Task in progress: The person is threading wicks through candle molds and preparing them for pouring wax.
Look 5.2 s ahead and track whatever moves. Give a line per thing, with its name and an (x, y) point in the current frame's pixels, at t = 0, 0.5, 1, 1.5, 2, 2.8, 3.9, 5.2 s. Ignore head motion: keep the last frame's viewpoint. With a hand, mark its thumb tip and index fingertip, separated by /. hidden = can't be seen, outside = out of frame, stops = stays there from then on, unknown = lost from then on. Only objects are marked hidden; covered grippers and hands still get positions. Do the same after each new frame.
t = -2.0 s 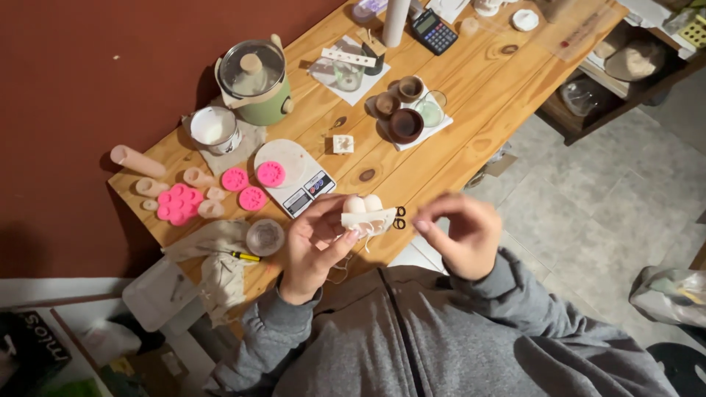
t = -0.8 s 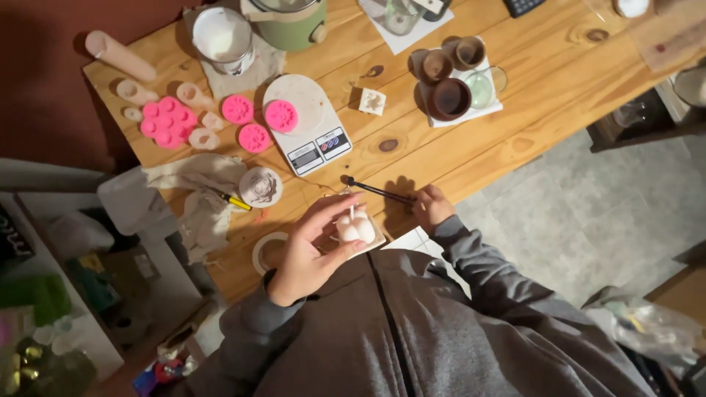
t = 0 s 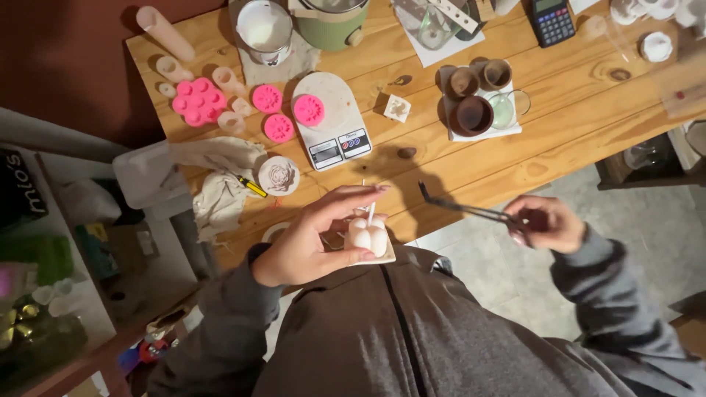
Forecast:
white bubble candle mold: (368, 239) (362, 275) (362, 277) (346, 244) (355, 246) (392, 185) (421, 129) (421, 129)
black wick trimmer scissors: (472, 211) (460, 256) (449, 254) (433, 204) (389, 189) (379, 185) stops
short piece of white wick: (372, 213) (386, 241) (388, 239) (359, 193) (366, 204) (351, 216) (352, 275) (371, 253)
left hand: (368, 260)/(381, 195) (364, 289)/(401, 234) (367, 291)/(402, 235) (352, 260)/(364, 191) (357, 268)/(360, 209) (357, 224)/(356, 205) (348, 285)/(348, 275) (331, 180)/(328, 182)
right hand: (523, 239)/(506, 218) (525, 283)/(497, 251) (509, 275)/(488, 254) (460, 228)/(464, 216) (415, 208)/(413, 197) (391, 202)/(404, 171) (355, 279)/(359, 276) (373, 254)/(373, 254)

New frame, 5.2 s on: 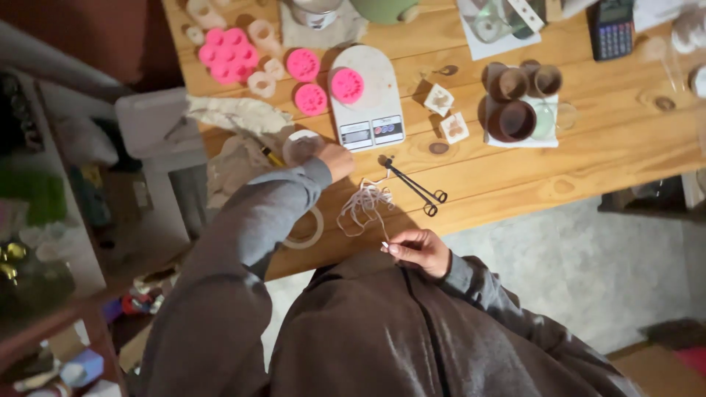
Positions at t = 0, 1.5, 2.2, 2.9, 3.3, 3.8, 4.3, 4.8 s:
short piece of white wick: (385, 247) (351, 183) (349, 186) (381, 199) (393, 216) (403, 233) (407, 263) (411, 262)
thin metal needle: hidden hidden hidden (365, 187) (393, 208) (395, 233) hidden hidden
left hand: (347, 162)/(342, 164) (351, 213)/(339, 178) (335, 188)/(344, 179) (370, 194)/(365, 186) (400, 240)/(396, 222) (400, 238)/(395, 232) (394, 250)/(403, 258) (417, 270)/(410, 267)
right hand: (388, 248)/(387, 248) (352, 176)/(344, 182) (355, 180)/(344, 185) (369, 200)/(379, 183) (399, 222)/(411, 210) (401, 233)/(408, 228) (409, 268)/(411, 268) (413, 256)/(413, 257)

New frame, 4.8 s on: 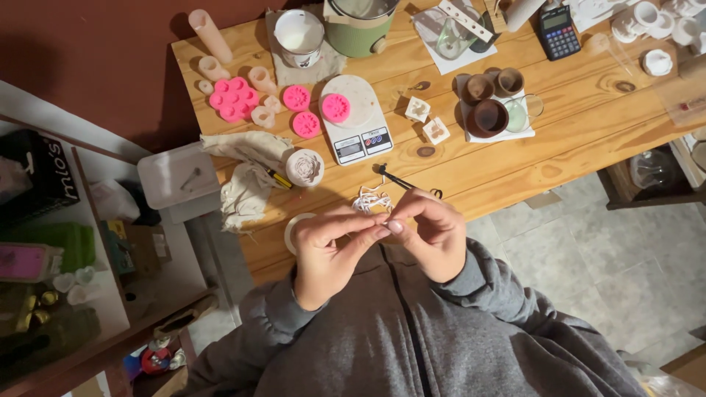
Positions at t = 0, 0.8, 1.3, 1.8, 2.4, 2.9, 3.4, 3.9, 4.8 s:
short piece of white wick: (386, 224) (382, 216) (408, 223) (393, 221) (396, 223) (396, 219) (397, 219) (405, 217) (407, 222)
left hand: (389, 226)/(382, 221) (370, 206)/(368, 201) (381, 215)/(381, 211) (380, 221)/(382, 221) (383, 219)/(390, 224) (385, 219)/(390, 224) (385, 218)/(390, 223) (386, 217)/(397, 219) (397, 220)/(408, 213)
right hand: (391, 223)/(391, 225) (386, 219)/(384, 221) (387, 223)/(388, 219) (392, 223)/(394, 219) (394, 224)/(394, 222) (395, 220)/(394, 218) (393, 216)/(394, 217) (394, 213)/(399, 213) (396, 219)/(402, 221)

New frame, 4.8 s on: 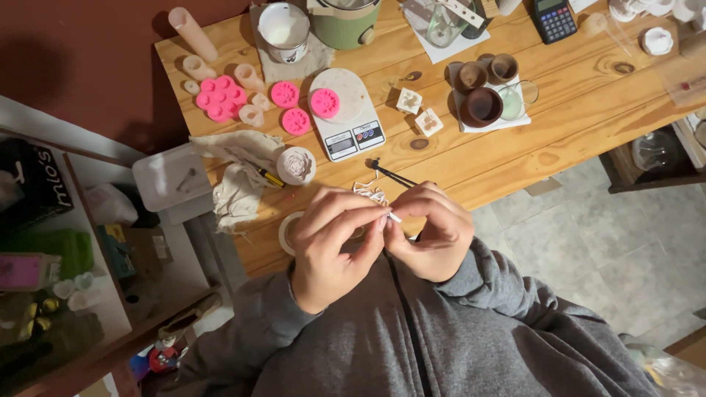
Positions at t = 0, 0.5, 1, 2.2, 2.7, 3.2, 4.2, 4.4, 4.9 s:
short piece of white wick: (394, 217) (393, 209) (387, 214) (419, 218) (401, 214) hidden hidden (429, 243) (428, 244)
thin metal needle: hidden (379, 210) hidden (421, 178) (409, 174) (411, 176) hidden hidden (452, 208)
translucent silicone candle mold: (250, 115) (250, 115) (250, 115) (250, 115) (250, 115) (268, 130) (370, 197) (394, 208) (386, 207)
left hand: (383, 215)/(393, 208) (377, 209)/(385, 206) (387, 210)/(387, 204) (325, 192)/(325, 180) (267, 137)/(241, 123) (281, 137)/(267, 119) (380, 222)/(366, 180) (415, 202)/(392, 171) (403, 213)/(385, 179)
right hand: (384, 214)/(390, 216) (381, 216)/(388, 215) (376, 212)/(383, 206) (417, 192)/(412, 187) (404, 187)/(400, 180) (404, 189)/(401, 183) (434, 233)/(437, 232) (447, 217)/(443, 229) (456, 219)/(448, 226)

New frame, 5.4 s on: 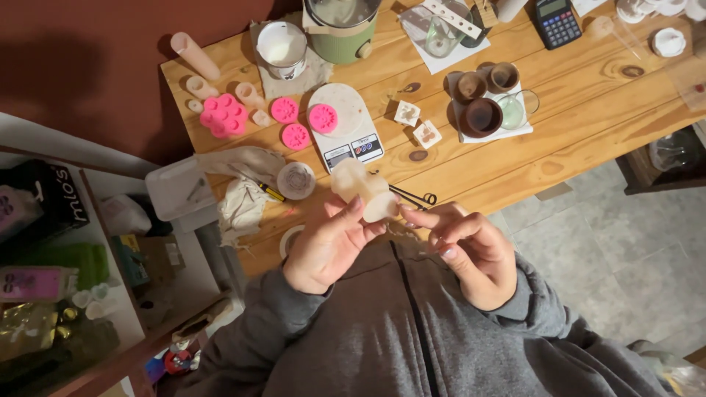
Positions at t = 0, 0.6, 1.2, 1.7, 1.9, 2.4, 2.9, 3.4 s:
short piece of white wick: (428, 251) (451, 256) hidden hidden hidden hidden hidden hidden
thin metal needle: (421, 243) (406, 242) (420, 221) (434, 224) (434, 226) (450, 234) (429, 233) (428, 231)
translucent silicone candle mold: (363, 190) (356, 196) (394, 198) (417, 207) (415, 211) (408, 209) (389, 214) (391, 217)
left hand: (361, 199)/(358, 212) (360, 204)/(364, 193) (400, 224)/(376, 168) (419, 241)/(384, 178) (420, 235)/(393, 166) (406, 229)/(385, 179) (396, 237)/(374, 187) (391, 243)/(383, 190)
right hand: (441, 247)/(442, 251) (415, 251)/(422, 251) (417, 227)/(421, 224) (437, 233)/(441, 230) (435, 234)/(436, 230) (467, 248)/(459, 244) (439, 233)/(444, 234) (436, 237)/(445, 239)

